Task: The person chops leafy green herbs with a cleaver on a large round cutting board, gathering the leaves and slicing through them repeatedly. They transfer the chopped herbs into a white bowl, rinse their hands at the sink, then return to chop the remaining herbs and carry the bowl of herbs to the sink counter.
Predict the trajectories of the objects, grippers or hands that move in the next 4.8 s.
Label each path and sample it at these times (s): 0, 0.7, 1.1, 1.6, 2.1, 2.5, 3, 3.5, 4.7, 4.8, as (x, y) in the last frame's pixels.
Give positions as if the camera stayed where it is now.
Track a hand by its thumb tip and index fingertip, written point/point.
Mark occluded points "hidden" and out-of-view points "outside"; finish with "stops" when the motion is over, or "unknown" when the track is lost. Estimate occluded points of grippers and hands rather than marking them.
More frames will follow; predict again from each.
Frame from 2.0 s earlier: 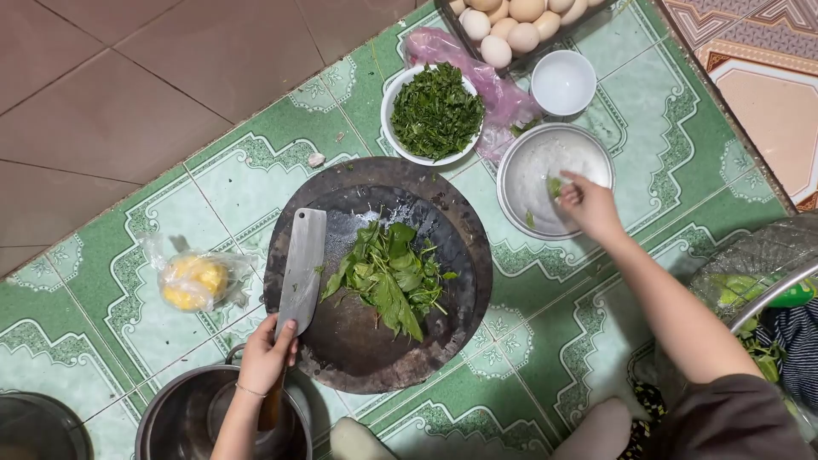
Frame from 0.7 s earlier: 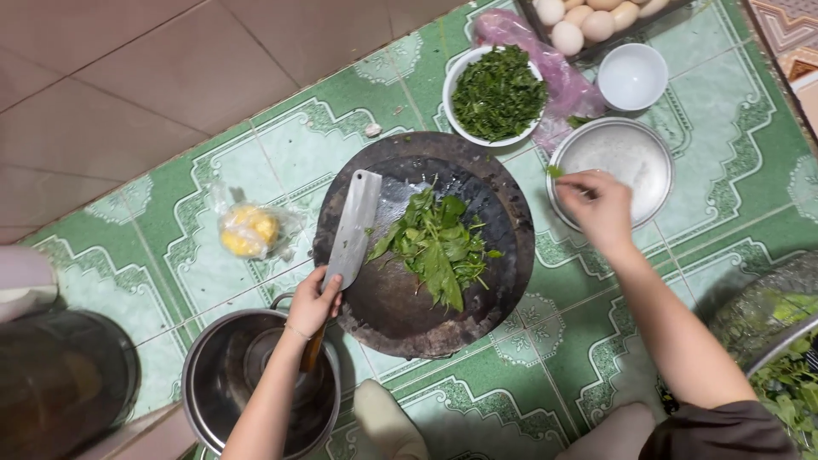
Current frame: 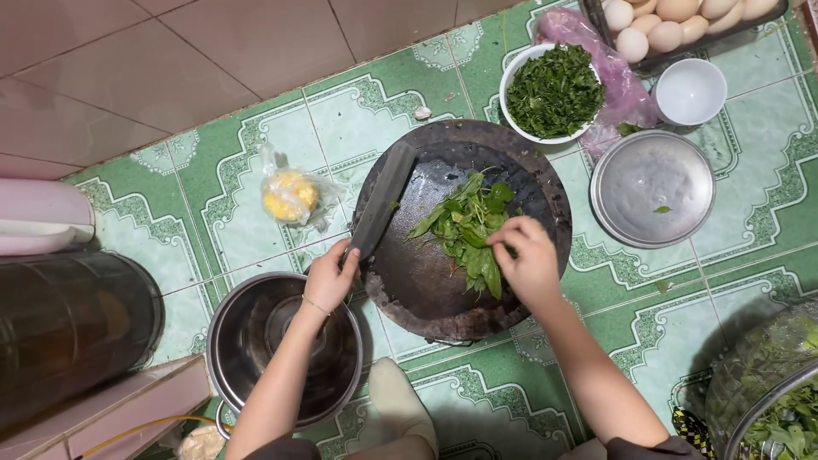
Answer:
steel cleaver with wooden handle: (377, 215) (390, 209) (416, 211) (467, 241) (479, 232) (482, 238) (398, 290) (342, 238) (367, 223) (373, 223)
pile of leafy green herbs: (470, 230) (479, 225) (478, 227) (469, 225) (461, 226) (471, 221) (467, 204) (458, 207) (470, 203) (475, 204)
left hand: (357, 252)/(357, 240) (366, 238)/(367, 212) (386, 254)/(386, 220) (408, 313)/(434, 269) (423, 302)/(450, 261) (422, 307)/(454, 269) (358, 343)/(371, 309) (335, 295)/(326, 260) (355, 281)/(351, 245) (360, 285)/(358, 248)
right hand: (495, 247)/(496, 238) (479, 283)/(483, 242) (478, 280)/(480, 243) (477, 254)/(500, 237) (476, 260)/(481, 248) (490, 272)/(497, 244) (487, 206)/(500, 176) (429, 239)/(445, 207) (469, 195)/(489, 182) (469, 199)/(481, 188)

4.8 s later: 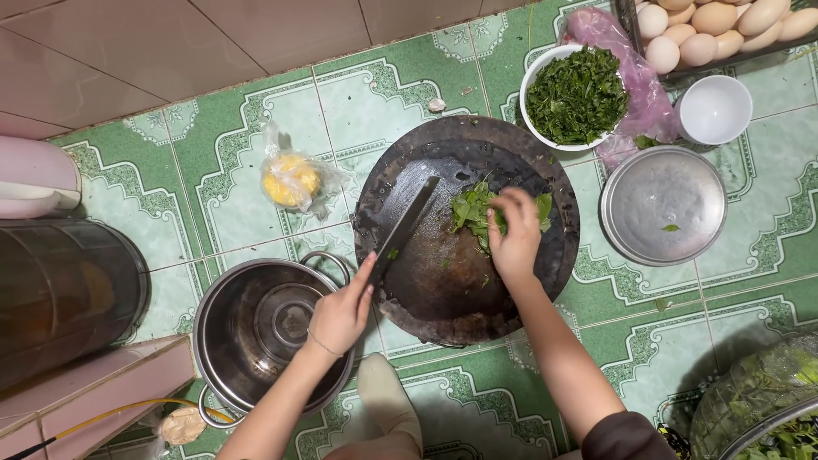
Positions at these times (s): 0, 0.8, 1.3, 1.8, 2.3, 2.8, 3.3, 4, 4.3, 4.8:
steel cleaver with wooden handle: (397, 238) (401, 219) (416, 196) (416, 215) (416, 215) (416, 215) (416, 215) (404, 224) (415, 230) (458, 251)
pile of leafy green herbs: (491, 212) (488, 211) (484, 212) (488, 224) (482, 228) (489, 237) (490, 228) (481, 224) (477, 235) (479, 234)
left hand: (371, 290)/(371, 253) (382, 280)/(386, 241) (425, 235)/(425, 212) (473, 206)/(483, 199) (472, 221)/(480, 203) (487, 248)/(491, 234) (461, 262)/(471, 243) (388, 268)/(382, 232) (397, 276)/(395, 242) (425, 323)/(435, 272)
right hand: (489, 210)/(502, 199) (476, 238)/(484, 214) (480, 243)/(485, 215) (480, 244)/(482, 223) (482, 250)/(483, 222) (479, 270)/(498, 225) (493, 236)/(504, 217) (489, 243)/(490, 217) (469, 263)/(477, 232) (474, 247)/(474, 229)

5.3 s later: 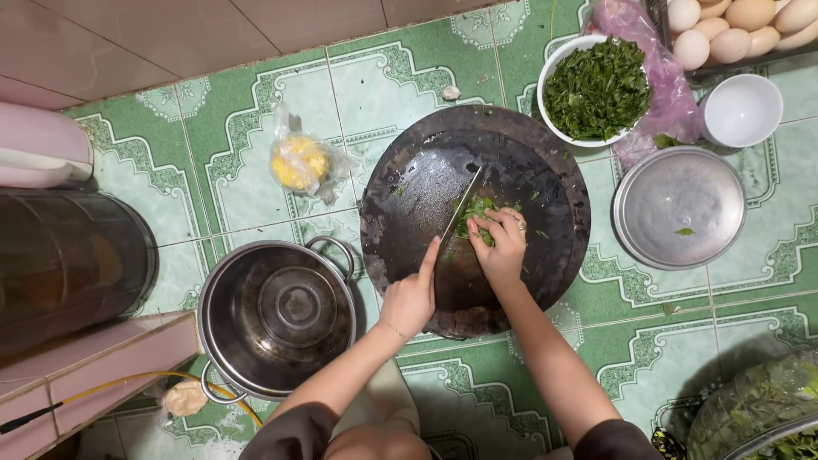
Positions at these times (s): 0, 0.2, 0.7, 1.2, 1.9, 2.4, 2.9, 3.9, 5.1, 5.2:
steel cleaver with wooden handle: (452, 218) (457, 229) (457, 221) (471, 225) (472, 229) (475, 232) (474, 223) (468, 227) (486, 217) (483, 215)
left hand: (430, 279)/(432, 238) (428, 299)/(436, 250) (436, 274)/(439, 233) (432, 299)/(445, 243) (433, 304)/(442, 248) (438, 298)/(447, 248) (450, 270)/(449, 232) (446, 271)/(439, 259) (454, 271)/(454, 249) (460, 261)/(453, 245)

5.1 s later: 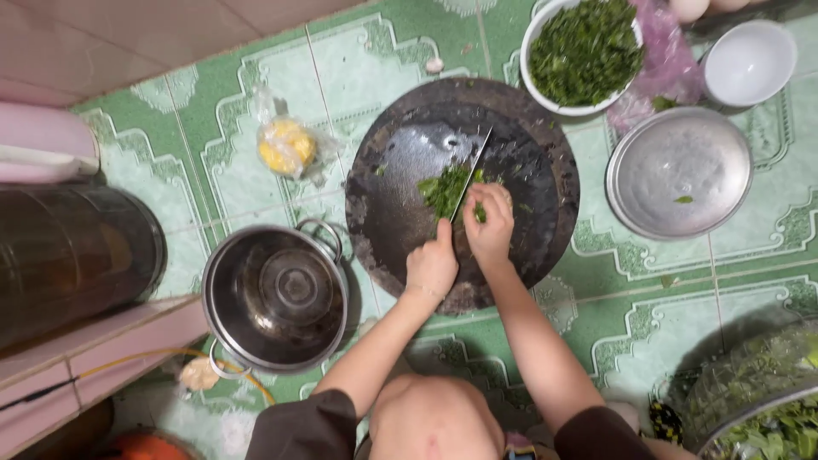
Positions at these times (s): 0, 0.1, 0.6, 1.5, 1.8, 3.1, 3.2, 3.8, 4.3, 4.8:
steel cleaver with wooden handle: (464, 192) (459, 189) (456, 206) (454, 202) (453, 212) (459, 193) (454, 198) (460, 192) (455, 212) (457, 192)
left hand: (443, 247)/(442, 226) (447, 237)/(440, 221) (441, 261)/(436, 239) (444, 250)/(437, 236) (440, 265)/(432, 249) (450, 240)/(440, 229) (443, 246)/(435, 237) (444, 244)/(440, 225) (434, 272)/(431, 247) (444, 239)/(436, 226)
right hand: (470, 196)/(473, 193) (470, 197)/(473, 192) (467, 199)/(473, 194) (470, 201)/(474, 194) (469, 202)/(475, 197) (471, 201)/(478, 194) (471, 202)/(478, 196) (473, 203)/(474, 192) (471, 205)/(476, 193) (465, 228)/(474, 199)

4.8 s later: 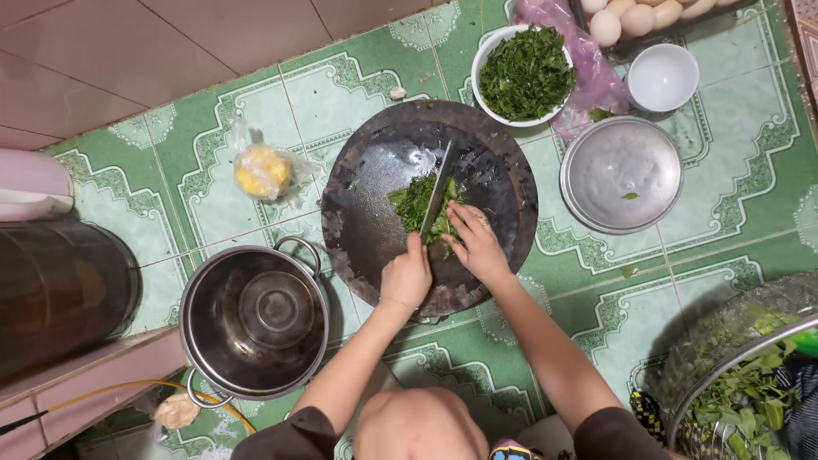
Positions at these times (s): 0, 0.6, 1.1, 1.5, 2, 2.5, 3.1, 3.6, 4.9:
steel cleaver with wooden handle: (433, 204) (436, 211) (434, 216) (442, 225) (435, 215) (444, 223) (439, 229) (446, 211) (447, 231)
left hand: (425, 250)/(416, 238) (420, 266)/(418, 245) (420, 263)/(413, 251) (423, 281)/(421, 257) (421, 264)/(415, 253) (425, 277)/(424, 256) (420, 286)/(417, 267) (433, 257)/(426, 244) (428, 286)/(427, 261)
right hand: (443, 237)/(449, 209) (449, 231)/(447, 212) (447, 220)/(451, 211) (451, 219)/(455, 215) (451, 217)/(459, 203) (454, 218)/(459, 211) (458, 216)/(463, 211) stops

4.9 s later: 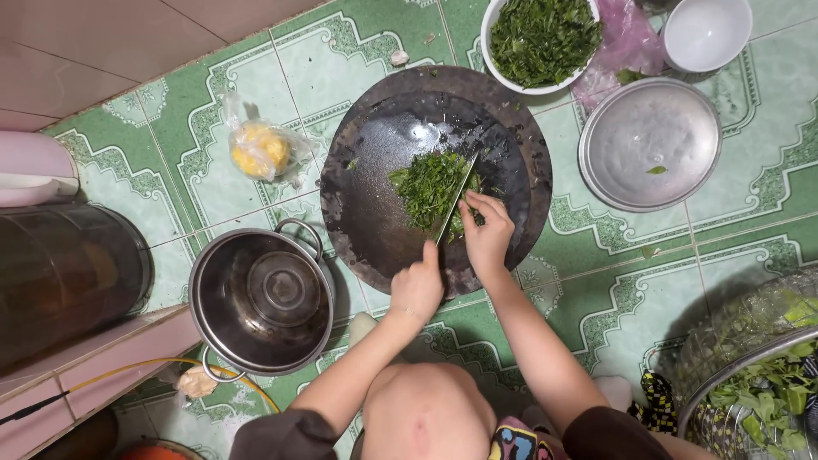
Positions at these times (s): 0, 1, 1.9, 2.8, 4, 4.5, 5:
steel cleaver with wooden handle: (449, 215) (449, 205) (451, 195) (453, 205) (416, 209) (409, 215) (442, 226)
pile of leafy green herbs: (435, 193) (435, 198) (436, 192) (435, 196) (453, 198) stops
left hand: (428, 271)/(427, 246) (434, 247)/(429, 235) (435, 243)/(428, 237) (437, 253)/(428, 241) (398, 256)/(389, 245) (391, 262)/(382, 251) (417, 275)/(410, 268)
right hand: (462, 204)/(467, 197) (463, 203)/(473, 199) (462, 213)/(469, 200) (471, 217)/(472, 206) (495, 196)/(499, 191) (492, 180)/(503, 156) (480, 226)/(479, 207)

